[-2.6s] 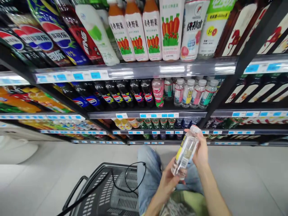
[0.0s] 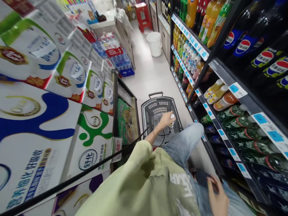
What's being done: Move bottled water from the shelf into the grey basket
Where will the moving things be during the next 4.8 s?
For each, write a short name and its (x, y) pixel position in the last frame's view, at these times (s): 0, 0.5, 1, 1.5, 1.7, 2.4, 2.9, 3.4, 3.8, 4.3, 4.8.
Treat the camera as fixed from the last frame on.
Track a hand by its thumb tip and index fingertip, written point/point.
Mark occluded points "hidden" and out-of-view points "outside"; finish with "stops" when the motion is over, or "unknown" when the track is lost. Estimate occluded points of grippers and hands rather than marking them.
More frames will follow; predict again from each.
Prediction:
clear water bottle with yellow label: (171, 119) (172, 130) (172, 133) hidden hidden hidden hidden hidden hidden hidden hidden
clear water bottle with pink label: outside outside outside outside outside outside outside outside (256, 165) (246, 165) (245, 184)
left hand: (174, 117)/(173, 116) (175, 128)/(173, 125) (177, 132)/(175, 130) unknown
right hand: (209, 179)/(210, 176) (203, 179)/(204, 177) (197, 177)/(196, 177) (200, 171)/(197, 169) (205, 171)/(202, 167) outside outside outside outside outside outside/(280, 173)

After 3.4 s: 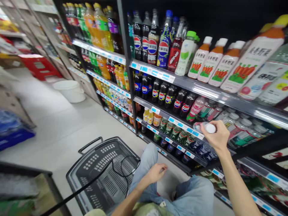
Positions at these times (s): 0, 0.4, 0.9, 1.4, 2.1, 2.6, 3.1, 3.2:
clear water bottle with pink label: (203, 128) (181, 148) (180, 152) (183, 165) (183, 166) (176, 174) (168, 161) (166, 162)
left hand: (167, 170)/(168, 171) (175, 159)/(173, 153) (181, 172)/(175, 154) (187, 194)/(183, 178) (176, 189)/(191, 193) (162, 175)/(182, 196) (168, 178)/(159, 182) (164, 175)/(157, 172)
right hand: (201, 124)/(208, 126) (182, 134)/(186, 136) (180, 135)/(184, 138) (182, 137)/(182, 144) (182, 139)/(181, 145) (179, 139)/(180, 145) (161, 169)/(163, 163) (159, 169)/(162, 161)

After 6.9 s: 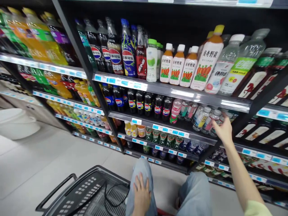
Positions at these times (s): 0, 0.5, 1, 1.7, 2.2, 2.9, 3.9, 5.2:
clear water bottle with pink label: (211, 122) (212, 128) (206, 150) (178, 173) (174, 179) (175, 179) (173, 174) (160, 212)
left hand: (148, 190)/(147, 178) (149, 190)/(147, 178) (160, 184)/(160, 169) (172, 188)/(170, 182) (166, 185)/(179, 205) (167, 186)/(183, 198) (183, 199)/(177, 180) (160, 188)/(154, 184)
right hand: (211, 120)/(220, 113) (210, 123)/(215, 123) (213, 139)/(217, 142) (185, 149)/(187, 153) (174, 153)/(177, 157) (176, 148)/(176, 153) (166, 162)/(169, 156) (153, 208)/(151, 180)

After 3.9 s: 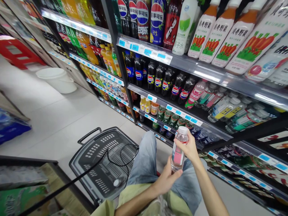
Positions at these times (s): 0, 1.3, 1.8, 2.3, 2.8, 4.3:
clear water bottle with pink label: (179, 149) (161, 172) (142, 146) (97, 156) (104, 176) (112, 171)
left hand: (182, 170)/(179, 155) (162, 157)/(158, 152) (141, 138)/(139, 138) (103, 146)/(99, 146) (108, 169)/(103, 169) (152, 150)/(150, 139)
right hand: (174, 138)/(177, 134) (154, 168)/(156, 149) (161, 160)/(162, 155) (159, 164)/(160, 161) (163, 169)/(165, 169) (168, 163)/(168, 165)

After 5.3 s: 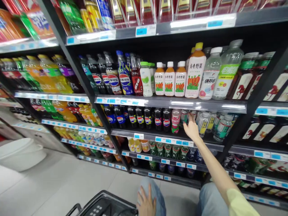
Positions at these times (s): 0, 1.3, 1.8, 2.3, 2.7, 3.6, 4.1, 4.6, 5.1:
clear water bottle with pink label: (192, 118) (176, 161) (182, 167) (185, 162) (183, 163) (175, 190) (166, 192) outside outside
right hand: (185, 122)/(188, 115) (182, 150)/(185, 149) (185, 139)/(185, 139) (192, 135)/(190, 133) (187, 138)/(188, 136) unknown

